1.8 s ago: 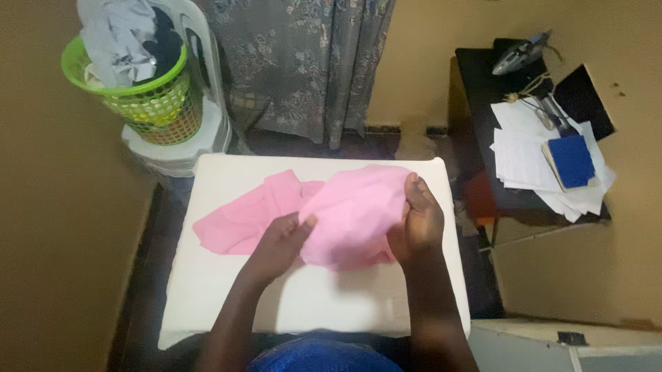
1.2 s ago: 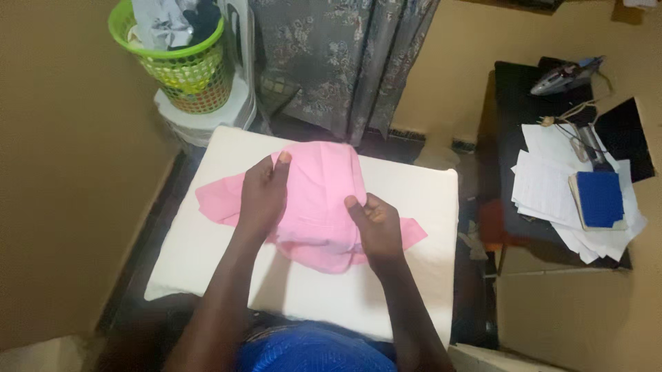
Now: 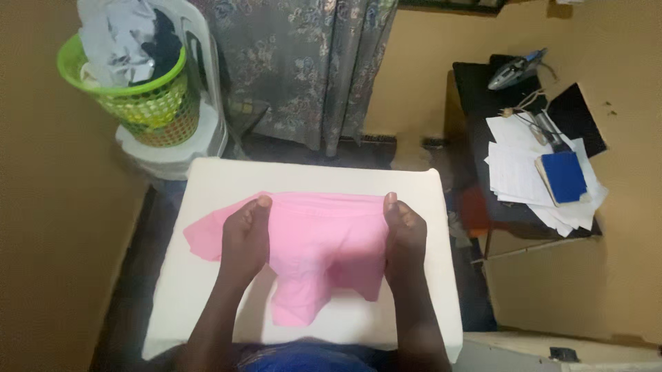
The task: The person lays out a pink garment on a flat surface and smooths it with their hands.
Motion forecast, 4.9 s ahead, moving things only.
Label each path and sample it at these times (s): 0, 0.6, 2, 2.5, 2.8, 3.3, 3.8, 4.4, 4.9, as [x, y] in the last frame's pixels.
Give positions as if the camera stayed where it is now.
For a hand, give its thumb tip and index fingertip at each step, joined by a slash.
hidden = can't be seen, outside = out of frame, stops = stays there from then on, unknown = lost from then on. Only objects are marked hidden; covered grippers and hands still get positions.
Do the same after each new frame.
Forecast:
pink long-sleeved shirt: [316, 243] [300, 233] [326, 248] [333, 217] [335, 137] [313, 198] [302, 222] [301, 238] [356, 339]
left hand: [264, 198]/[269, 226] [270, 169]/[278, 196] [279, 263]/[286, 247] [245, 182]/[258, 168] [141, 62]/[146, 50] [199, 243]/[183, 222] [193, 296]/[197, 277] [164, 278]/[168, 253] [246, 250]/[249, 228]
right hand: [393, 194]/[385, 220] [356, 221]/[383, 209] [422, 260]/[413, 257] [418, 152]/[430, 137] [538, 41]/[550, 14] [442, 237]/[443, 210] [408, 305]/[398, 296] [464, 329]/[463, 330] [494, 262]/[495, 260]

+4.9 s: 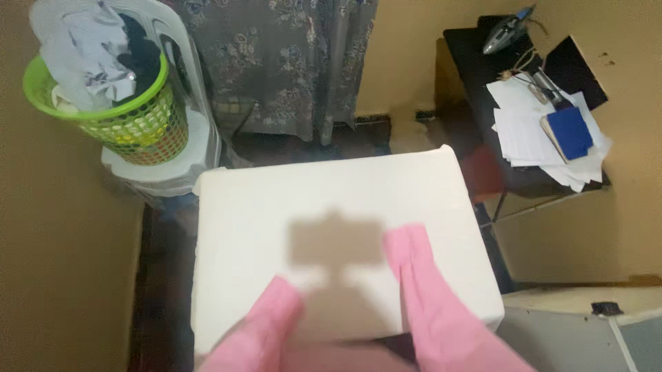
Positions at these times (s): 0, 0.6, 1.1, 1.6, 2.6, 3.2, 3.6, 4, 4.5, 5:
pink long-sleeved shirt: [414, 336] [348, 225] [336, 211] [330, 216] [329, 186] [330, 170] [334, 218] [328, 226] [332, 233] [332, 233]
left hand: [283, 264]/[280, 238] [255, 168]/[238, 152] [284, 303]/[252, 278] [241, 301]/[219, 300] [222, 187]/[242, 186] [179, 225]/[197, 251] [226, 294]/[239, 312] [236, 306]/[221, 311] [317, 285]/[312, 259] [322, 283]/[312, 258]
right hand: [535, 233]/[534, 230] [435, 151]/[445, 122] [409, 279]/[423, 247] [470, 266]/[480, 256] [452, 165]/[433, 167] [502, 203]/[489, 194] [447, 272]/[436, 274] [410, 285]/[433, 282] [327, 297]/[335, 264] [376, 261]/[386, 244]

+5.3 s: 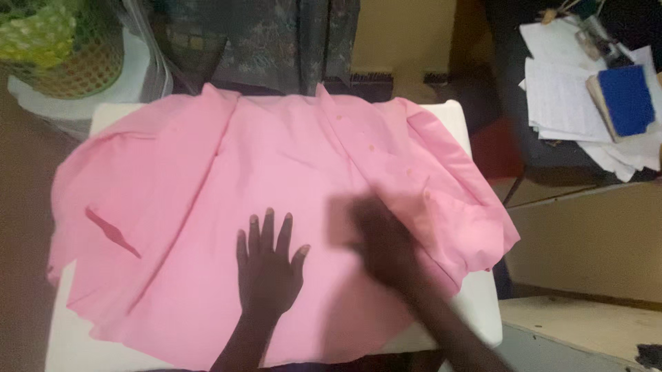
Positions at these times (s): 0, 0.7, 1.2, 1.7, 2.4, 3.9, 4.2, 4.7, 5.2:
pink long-sleeved shirt: [281, 222] [288, 220] [295, 211] [296, 220] [301, 224] [295, 212] [295, 212] [300, 214] [301, 218]
left hand: [306, 246]/[288, 214] [314, 251]/[290, 216] [308, 249]/[290, 215] [314, 250]/[294, 215] [315, 253]/[293, 217] [362, 198]/[353, 157] [337, 184]/[328, 151] [359, 274]/[334, 223] [363, 278]/[335, 224]
right hand: [355, 229]/[361, 210] [382, 150]/[390, 129] [308, 261]/[311, 227] [331, 300]/[350, 256] [392, 230]/[401, 200] [391, 230]/[406, 201] [392, 230]/[406, 200] [392, 228]/[410, 197] [364, 238]/[380, 201]

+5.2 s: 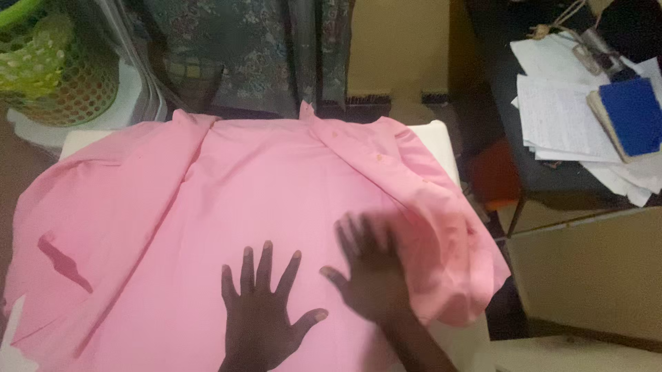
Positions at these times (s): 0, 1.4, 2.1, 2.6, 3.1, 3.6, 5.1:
pink long-sleeved shirt: [257, 240] [257, 240] [257, 240] [257, 240] [265, 241] [283, 241] [283, 241]
left hand: [324, 310]/[295, 249] [295, 291]/[285, 250] [299, 282]/[285, 242] [208, 255]/[183, 220] [183, 184]/[166, 164] [200, 173]/[198, 147] [147, 298]/[161, 267]
right hand: [329, 264]/[345, 223] [304, 280]/[318, 242] [311, 295]/[323, 261] [305, 296]/[324, 257] [319, 302]/[336, 259] [347, 325]/[363, 282] [289, 303]/[314, 258]

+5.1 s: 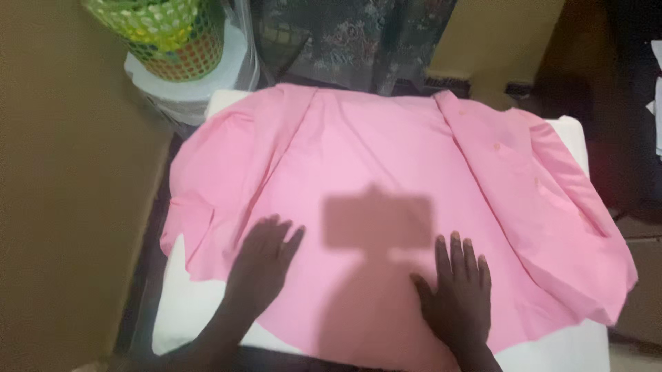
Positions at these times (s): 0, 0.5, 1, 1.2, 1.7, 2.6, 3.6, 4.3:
left hand: [284, 251]/[297, 226] [299, 267]/[291, 230] [302, 274]/[287, 232] [303, 276]/[287, 234] [306, 283]/[288, 236] [318, 161]/[316, 133] [319, 162]/[313, 130] [317, 161]/[308, 131]
right hand: [414, 275]/[444, 238] [415, 267]/[444, 231] [339, 271]/[352, 232] [421, 231]/[456, 212] [352, 198]/[369, 161] [356, 197]/[377, 159] [372, 148]/[380, 118] [328, 232]/[340, 195]

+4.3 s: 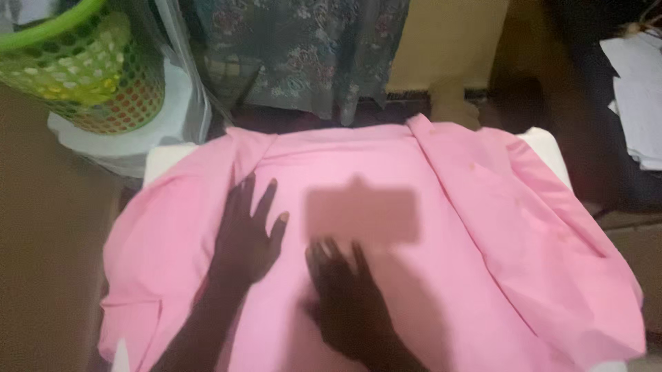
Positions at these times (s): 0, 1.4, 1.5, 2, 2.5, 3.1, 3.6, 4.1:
pink long-sleeved shirt: [357, 253] [357, 253] [357, 253] [373, 250] [374, 256] [395, 267] [416, 243] [412, 268]
left hand: [285, 214]/[271, 180] outside outside [214, 305]/[196, 318] [211, 260]/[194, 253] [157, 284]/[158, 280] [113, 316]/[170, 254] outside
right hand: [308, 297]/[318, 251] outside/[552, 351] outside/[556, 362] outside/[494, 359] [448, 353]/[476, 336] [480, 231]/[492, 215] [540, 207]/[536, 179] [495, 325]/[504, 296]

